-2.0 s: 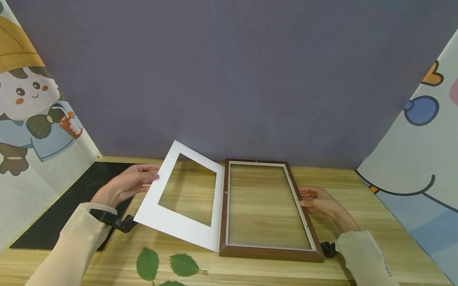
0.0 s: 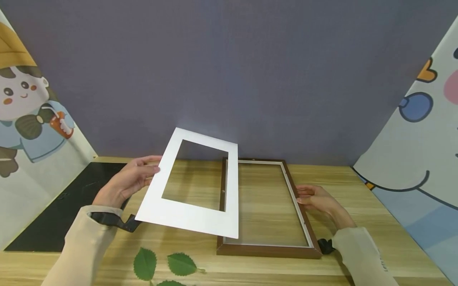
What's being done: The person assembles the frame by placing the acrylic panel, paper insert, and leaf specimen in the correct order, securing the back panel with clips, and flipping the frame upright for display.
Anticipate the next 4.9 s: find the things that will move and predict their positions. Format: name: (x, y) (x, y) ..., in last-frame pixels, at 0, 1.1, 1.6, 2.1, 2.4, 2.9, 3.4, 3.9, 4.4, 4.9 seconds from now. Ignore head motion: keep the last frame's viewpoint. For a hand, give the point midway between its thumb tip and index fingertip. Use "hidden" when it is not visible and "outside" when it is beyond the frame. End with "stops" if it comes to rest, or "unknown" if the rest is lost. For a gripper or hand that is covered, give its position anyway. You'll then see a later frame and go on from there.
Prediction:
white paper mat insert: (196, 176) (217, 186) (225, 188) (238, 187) (242, 189) (247, 190) (253, 189) (257, 188) (260, 190) (262, 191)
left hand: (162, 164) (184, 177) (192, 177) (204, 177) (210, 178) (216, 180) (222, 179) (227, 179) (231, 181) (233, 184)

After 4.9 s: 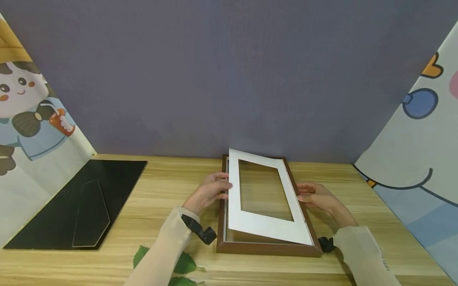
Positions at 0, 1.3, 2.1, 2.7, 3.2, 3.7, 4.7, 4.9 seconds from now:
left hand: (232, 182) (230, 191) (229, 189) (229, 190) (226, 190) (220, 192) (192, 201) (186, 204)

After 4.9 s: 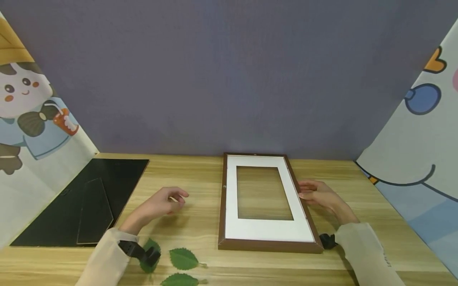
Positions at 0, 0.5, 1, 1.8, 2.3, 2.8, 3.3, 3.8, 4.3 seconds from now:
green leaf: (150, 257) (150, 257) (150, 257) (150, 257) (149, 260) (159, 243) (169, 231) (173, 225) (177, 220)
left hand: (187, 202) (172, 212) (157, 223) (149, 238) (150, 243) (158, 233) (163, 223) (165, 219) (169, 213)

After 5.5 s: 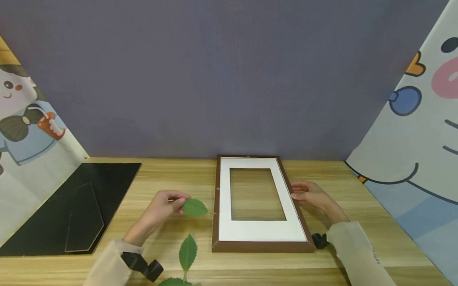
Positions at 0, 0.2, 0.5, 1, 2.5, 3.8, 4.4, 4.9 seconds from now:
green leaf: (195, 208) (198, 207) (206, 205) (221, 202) (246, 208) (249, 210) stops
left hand: (188, 202) (191, 200) (199, 198) (213, 195) (240, 200) (241, 201) (236, 202) (226, 203)

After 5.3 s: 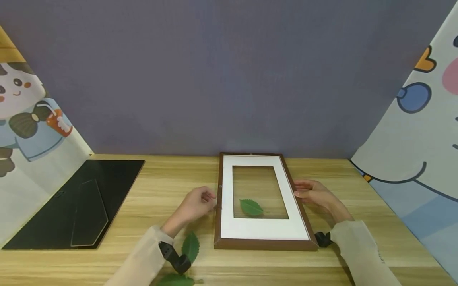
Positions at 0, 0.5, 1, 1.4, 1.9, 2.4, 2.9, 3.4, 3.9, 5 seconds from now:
green leaf: (190, 248) (190, 248) (190, 248) (190, 248) (190, 248) (189, 252) (189, 254) (191, 254) (190, 257) (195, 231)
left hand: (216, 203) (203, 210) (196, 218) (192, 227) (190, 232) (191, 237) (192, 241) (193, 241) (197, 243) (189, 224)

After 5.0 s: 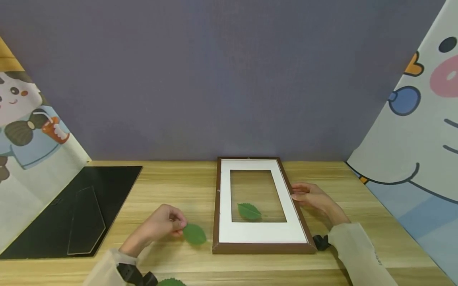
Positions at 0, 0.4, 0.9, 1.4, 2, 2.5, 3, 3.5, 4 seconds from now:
green leaf: (194, 234) (198, 231) (206, 223) (213, 212) (224, 199) (240, 195) (253, 197) (258, 197) (261, 198)
left hand: (187, 229) (190, 224) (197, 217) (203, 206) (214, 194) (231, 191) (245, 192) (251, 191) (254, 192)

